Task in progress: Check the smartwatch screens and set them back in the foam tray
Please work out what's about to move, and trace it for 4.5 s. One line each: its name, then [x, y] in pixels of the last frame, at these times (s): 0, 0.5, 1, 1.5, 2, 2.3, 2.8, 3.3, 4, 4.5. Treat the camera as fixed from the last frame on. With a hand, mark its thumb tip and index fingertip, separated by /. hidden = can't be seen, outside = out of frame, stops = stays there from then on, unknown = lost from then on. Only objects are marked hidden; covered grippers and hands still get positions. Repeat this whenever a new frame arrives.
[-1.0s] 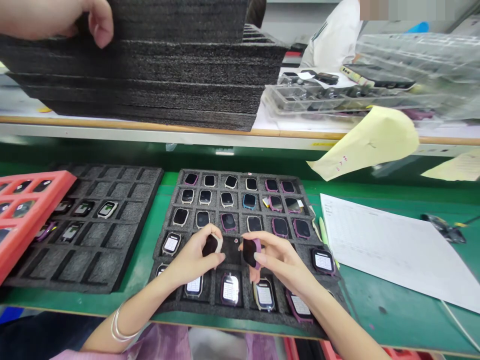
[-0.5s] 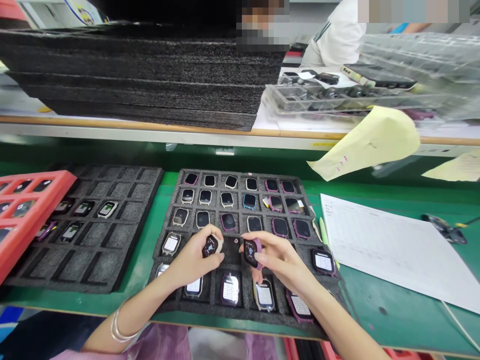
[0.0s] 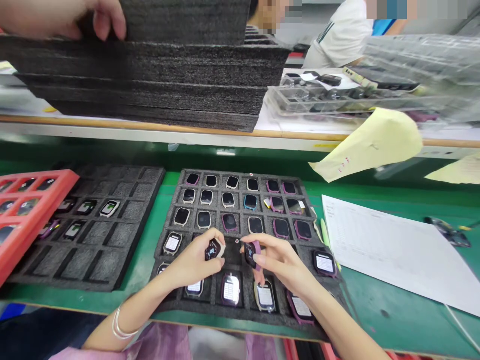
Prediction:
silver smartwatch: [213, 249] [210, 243] [211, 244] [211, 245] [218, 242] [222, 244] [222, 247] [211, 246] [216, 232] [217, 237]
purple smartwatch: [252, 254] [255, 252] [254, 252] [254, 252] [250, 249] [253, 246] [253, 249] [253, 253] [249, 240] [253, 244]
left hand: [219, 259]/[222, 249] [221, 253]/[220, 244] [218, 252]/[221, 242] [219, 254]/[219, 243] [223, 245]/[226, 231] [220, 249]/[230, 231] [222, 248]/[230, 234] [221, 256]/[220, 245] [226, 241]/[226, 230] [224, 247]/[225, 238]
right hand: [253, 256]/[243, 240] [254, 254]/[244, 238] [254, 256]/[243, 238] [254, 256]/[243, 238] [252, 251]/[238, 230] [254, 248]/[241, 225] [252, 248]/[241, 226] [253, 254]/[245, 238] [251, 248]/[240, 224] [252, 251]/[240, 229]

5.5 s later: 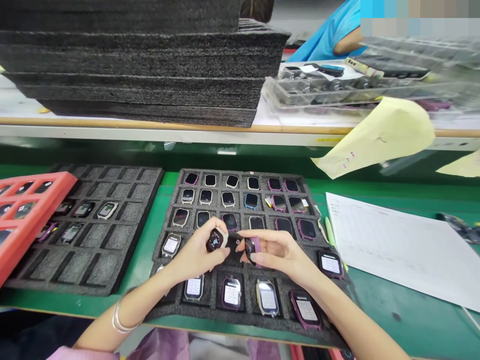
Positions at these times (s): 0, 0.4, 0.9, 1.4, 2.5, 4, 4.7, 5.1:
purple smartwatch: [252, 249] [252, 249] [253, 251] [256, 238] [249, 243] [253, 249] stops
left hand: [225, 249]/[223, 240] [223, 252]/[224, 241] [223, 249]/[222, 239] [220, 234]/[229, 223] [225, 250]/[225, 235] [219, 254]/[225, 241] stops
right hand: [251, 257]/[237, 234] [250, 255]/[238, 234] [251, 258]/[238, 235] [258, 234]/[244, 214] [252, 245]/[243, 222] [255, 256]/[243, 233] stops

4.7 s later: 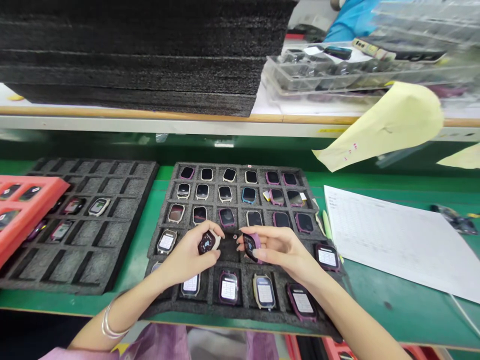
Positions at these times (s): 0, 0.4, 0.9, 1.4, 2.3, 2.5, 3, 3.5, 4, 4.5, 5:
silver smartwatch: [208, 242] [208, 241] [209, 242] [209, 242] [217, 238] [217, 238] [209, 239] [211, 242] [209, 246] stops
left hand: [216, 251]/[221, 238] [217, 250]/[221, 236] [218, 251]/[223, 237] [218, 250]/[222, 237] [217, 238]/[227, 223] [216, 239]/[227, 224] [222, 248]/[219, 236] [225, 250]/[224, 235] [218, 252]/[223, 238] [218, 254]/[223, 241] [218, 254]/[221, 242]
right hand: [254, 254]/[241, 229] [254, 253]/[242, 229] [254, 253]/[242, 228] [252, 255]/[240, 232] [252, 238]/[239, 218] [251, 238]/[238, 218] [252, 240]/[239, 215] [261, 250]/[242, 232] [266, 250]/[246, 231] [265, 253]/[246, 232] [260, 255]/[244, 234]

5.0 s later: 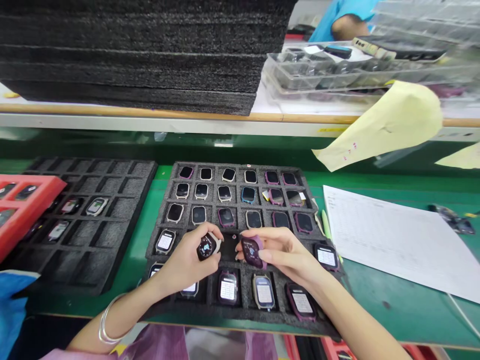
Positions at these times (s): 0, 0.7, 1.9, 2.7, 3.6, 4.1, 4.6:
silver smartwatch: [208, 246] [208, 245] [215, 239] [215, 241] [214, 239] [226, 244] [220, 277]
purple smartwatch: [252, 251] [253, 249] [249, 240] [251, 242] [254, 242] [254, 245] [259, 281]
left hand: [217, 254]/[220, 242] [216, 253]/[220, 241] [219, 240]/[225, 224] [216, 243]/[225, 227] [224, 234]/[225, 224] [229, 259]/[234, 231] [189, 211]/[181, 203]
right hand: [259, 255]/[243, 234] [258, 252]/[244, 230] [253, 235]/[237, 217] [246, 240]/[238, 219] [256, 223]/[240, 222] [252, 256]/[243, 232] [309, 216]/[307, 220]

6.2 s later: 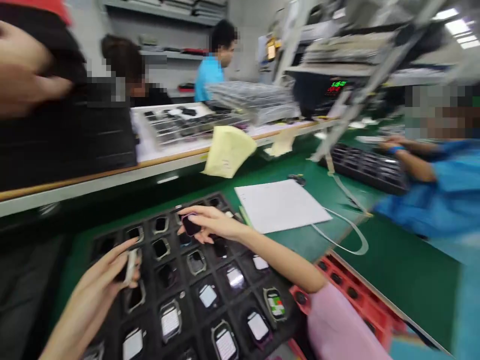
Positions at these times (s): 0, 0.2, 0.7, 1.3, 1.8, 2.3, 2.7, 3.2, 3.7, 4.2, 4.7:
silver smartwatch: hidden [121, 259] [112, 268] [112, 270] [108, 275] [108, 280] [104, 275] [102, 275] [101, 273] [101, 272] [123, 266]
purple smartwatch: [191, 224] [167, 230] [150, 238] [156, 232] [159, 227] [170, 228] [160, 232] [156, 237] [160, 235] [156, 237] [156, 242]
right hand: [187, 220]/[179, 216] [177, 226]/[166, 219] [170, 234]/[157, 230] [173, 229]/[164, 222] [178, 228]/[167, 219] [182, 235]/[168, 224] [177, 234]/[165, 226] [173, 237]/[163, 231] [174, 236]/[165, 230] [173, 235]/[162, 226] [170, 242]/[163, 234]

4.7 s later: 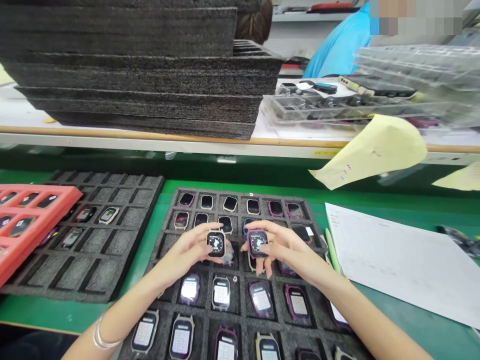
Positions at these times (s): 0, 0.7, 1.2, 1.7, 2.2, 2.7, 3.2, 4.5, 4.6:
silver smartwatch: [216, 243] [214, 247] [204, 246] [204, 244] [202, 244] [200, 241] [199, 242] [201, 239] [205, 240]
purple smartwatch: [258, 242] [256, 248] stops
left hand: [215, 245]/[224, 225] [219, 248]/[224, 228] [213, 253]/[218, 239] [212, 252]/[219, 233] [208, 253]/[217, 237] [206, 249]/[214, 233] [204, 248]/[215, 233] [212, 249]/[215, 224] [216, 253]/[217, 224]
right hand: [257, 242]/[246, 227] [250, 247]/[243, 233] [255, 257]/[240, 237] [255, 256]/[237, 235] [254, 257]/[238, 236] [255, 254]/[238, 234] [255, 253]/[239, 233] stops

